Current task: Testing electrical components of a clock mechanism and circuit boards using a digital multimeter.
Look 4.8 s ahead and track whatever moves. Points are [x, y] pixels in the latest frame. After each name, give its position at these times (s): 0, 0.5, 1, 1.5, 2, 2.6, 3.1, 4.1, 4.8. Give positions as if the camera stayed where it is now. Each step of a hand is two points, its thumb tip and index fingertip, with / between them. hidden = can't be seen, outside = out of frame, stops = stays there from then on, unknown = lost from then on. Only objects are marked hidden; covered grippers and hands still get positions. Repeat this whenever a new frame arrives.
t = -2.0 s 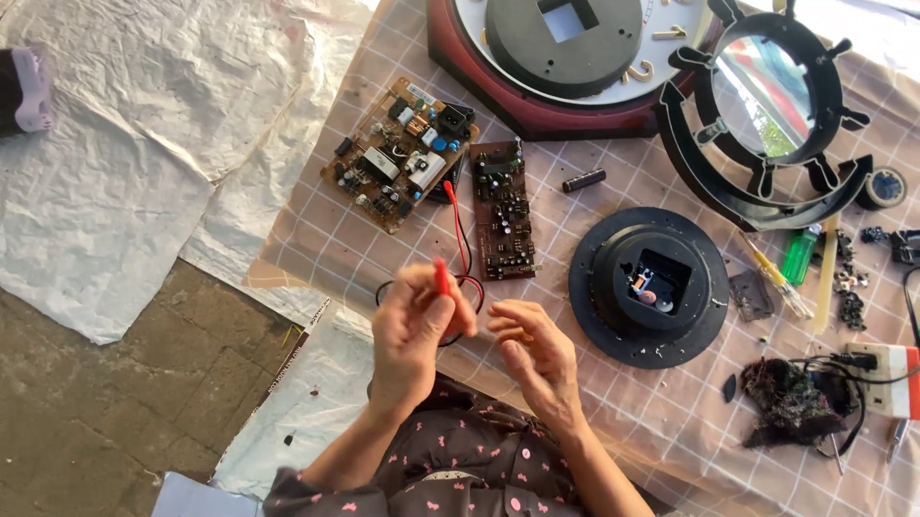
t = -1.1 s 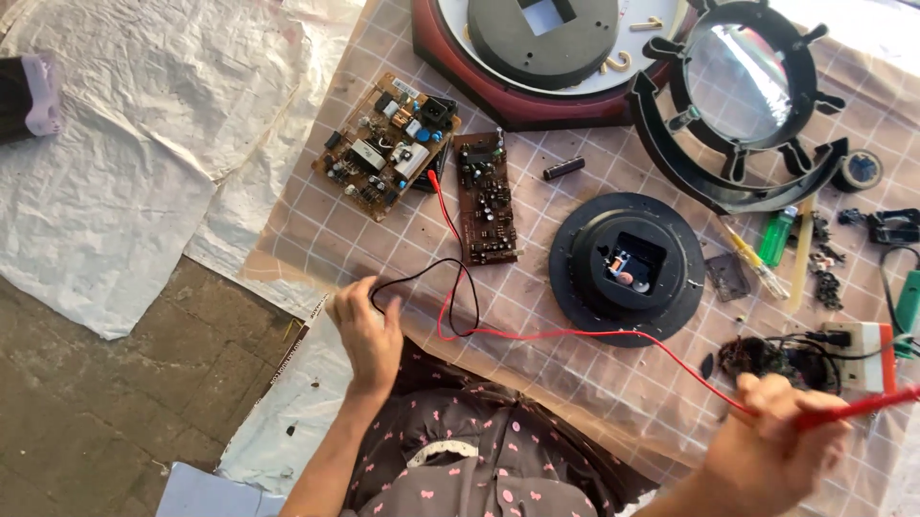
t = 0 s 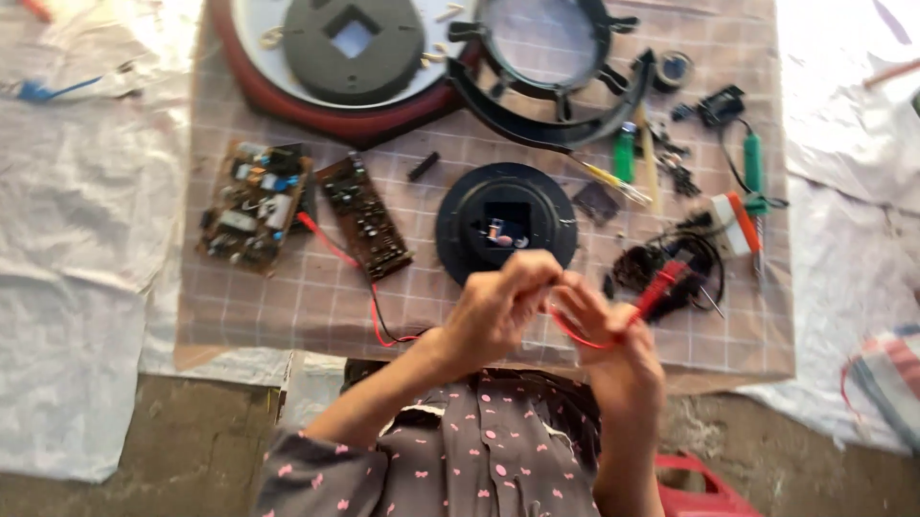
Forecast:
red multimeter test probe: [654, 294] [519, 284] [375, 147] [403, 120] [530, 235] [538, 248] [522, 269] [528, 294] [568, 261]
black multimeter test probe: hidden [627, 251] [679, 291] [723, 226] [537, 240] [584, 285] [556, 281] [525, 281] [582, 251]
left hand: [550, 285]/[559, 273] [540, 303]/[538, 264] [386, 144]/[394, 142] [414, 115]/[416, 124] [520, 225]/[535, 220] [540, 275]/[546, 237] [542, 276]/[550, 262] [511, 290]/[506, 273] [279, 238]/[184, 183]
right hand: [637, 331]/[615, 333] [513, 315]/[511, 315] [655, 293]/[682, 275] [730, 335]/[753, 302] [541, 326]/[517, 311] [607, 274]/[598, 265] [549, 276]/[555, 272] [549, 282]/[537, 282] [598, 252]/[589, 249]

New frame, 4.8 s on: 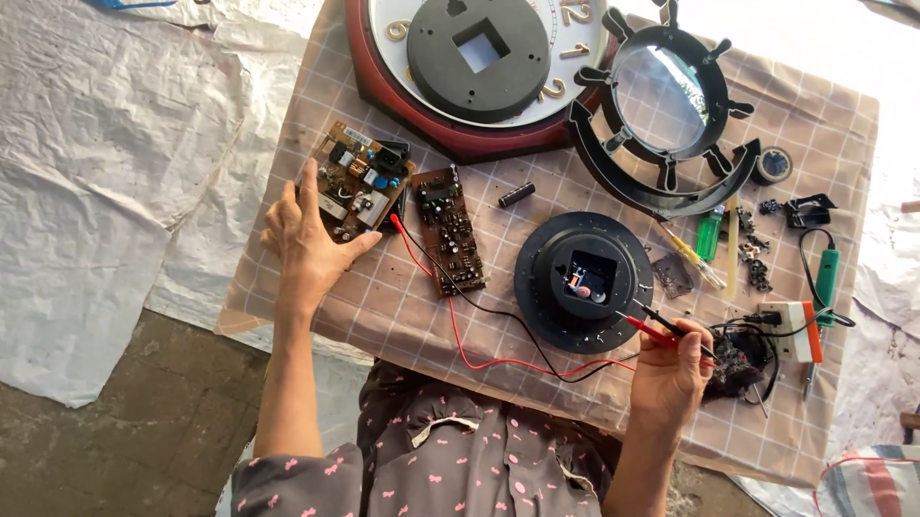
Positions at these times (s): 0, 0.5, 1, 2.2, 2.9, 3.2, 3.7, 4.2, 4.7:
red multimeter test probe: [658, 335] [658, 330] [663, 330] [656, 330] [657, 336] [672, 340] [678, 343] [669, 354] [656, 356]
square tan circuit board: [356, 181] [357, 187] [374, 159] [481, 70] stops
black digital multimeter: [391, 184] [391, 184] [391, 184] [381, 185] [374, 229] stops
left hand: [378, 236]/[308, 162] [376, 240]/[318, 168] [385, 218]/[333, 132] [388, 237]/[348, 169] [398, 284]/[353, 213] [398, 270]/[379, 222] [580, 249]/[560, 196] [632, 320]/[633, 298] [625, 315]/[626, 319]
right hand: [695, 336]/[683, 329] [689, 328]/[679, 321] [694, 328]/[681, 322] [686, 330]/[675, 326] [686, 333]/[673, 329] [705, 342]/[693, 336] [713, 345]/[701, 338] [699, 358]/[688, 350] [678, 358]/[666, 341]

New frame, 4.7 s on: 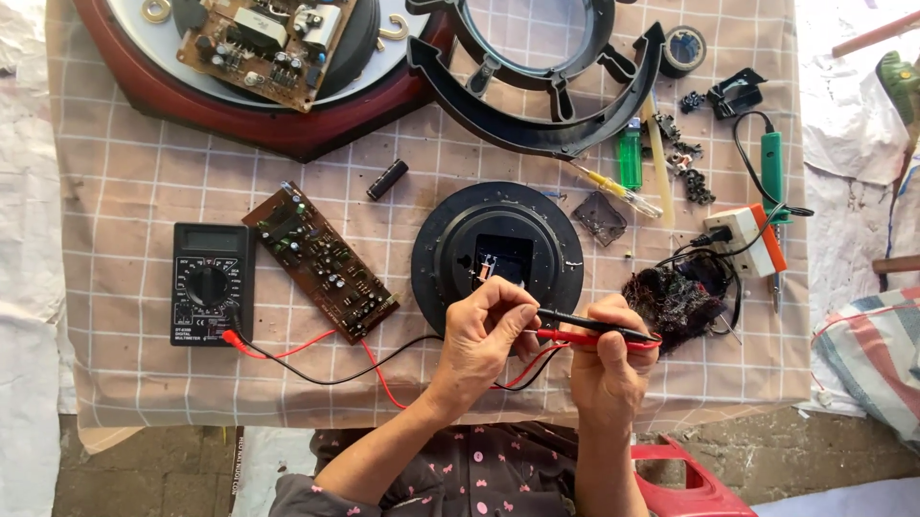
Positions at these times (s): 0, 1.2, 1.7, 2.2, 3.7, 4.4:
red multimeter test probe: [586, 339] [597, 284] [596, 288] [596, 287] [582, 286] [578, 283]
black multimeter test probe: [592, 325] [603, 273] [604, 276] [601, 273] [582, 272] [579, 270]
black digital multimeter: [211, 284] [211, 284] [211, 284] [228, 286] [266, 291] [268, 290]
long dark brown circuit board: [321, 263] [321, 263] [332, 245] stops
left hand: [533, 305]/[537, 309] [358, 339]/[293, 296] [347, 321]/[335, 272] [218, 310]/[179, 287] [253, 301]/[240, 293] [244, 303]/[244, 289]
right hand: [612, 336]/[596, 316] [615, 272]/[603, 263] [617, 279]/[604, 267] [615, 276]/[601, 265] [593, 272]/[589, 270] [592, 269]/[586, 265]

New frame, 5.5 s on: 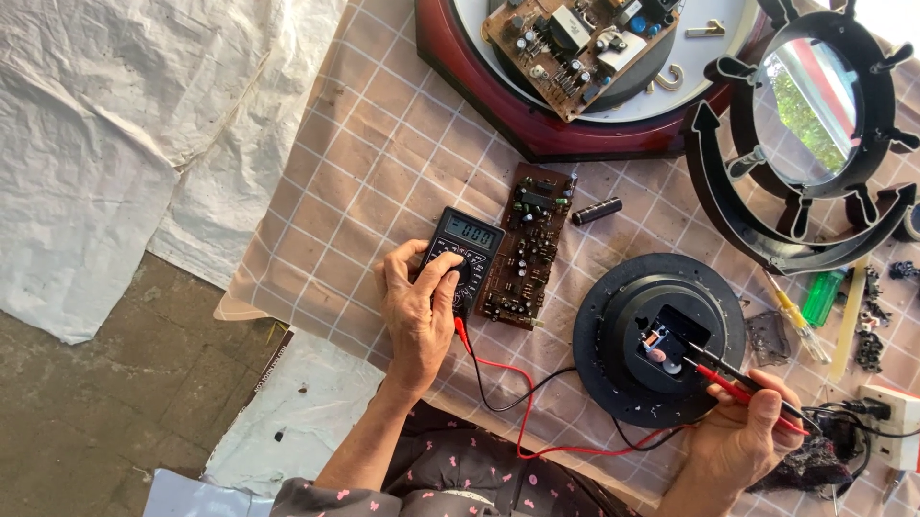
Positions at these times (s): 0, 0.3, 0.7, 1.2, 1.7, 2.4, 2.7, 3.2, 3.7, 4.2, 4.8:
left hand: [454, 270]/[461, 258] [454, 269]/[461, 257] [473, 279]/[455, 267] [464, 271]/[444, 270] [457, 258]/[446, 279] [451, 253]/[447, 282] [452, 254]/[446, 284] [456, 256]/[446, 281] [456, 256]/[447, 279] [462, 260]/[447, 275] [437, 257]/[443, 268]

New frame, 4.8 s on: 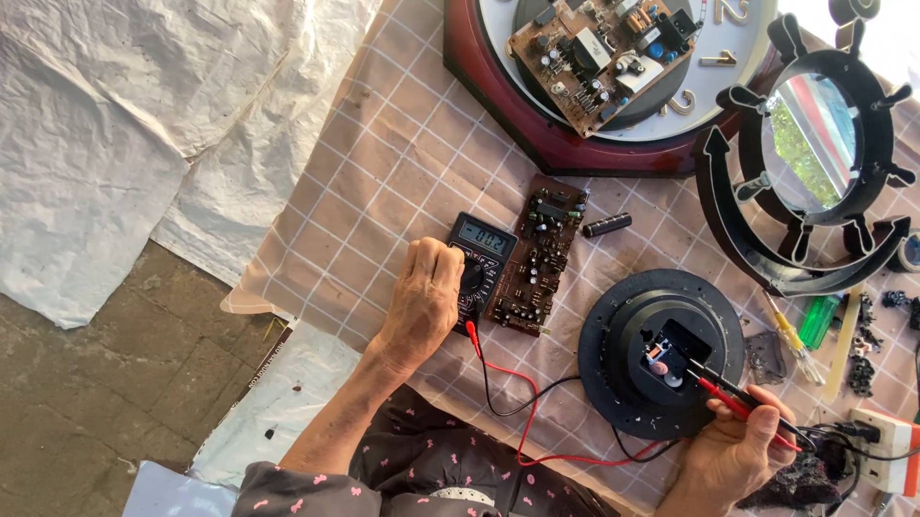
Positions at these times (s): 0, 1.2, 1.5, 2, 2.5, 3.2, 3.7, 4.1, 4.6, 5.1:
red multimeter test probe: [743, 411] [743, 412] [742, 413] [742, 412] [745, 416] [721, 405] [718, 408] stops
black multimeter test probe: [749, 401] [752, 404] [751, 405] [755, 405] [756, 410] [727, 397] [723, 399] stops
black digital multimeter: [470, 270] [476, 277] [480, 282] [486, 285] [500, 285] stops
left hand: [452, 259]/[458, 270] [484, 317]/[454, 285] [484, 318]/[459, 308] [492, 319]/[463, 308] [504, 319]/[475, 305] [503, 315]/[474, 296] [499, 318]/[474, 303] [496, 319]/[473, 304] [496, 319]/[474, 307] [496, 320]/[477, 311]
right hand: [771, 408]/[754, 398] [772, 411]/[754, 398] [770, 410]/[753, 399] [772, 412]/[754, 401] [771, 413]/[754, 400] [736, 388]/[720, 386] [730, 390]/[718, 385] stops

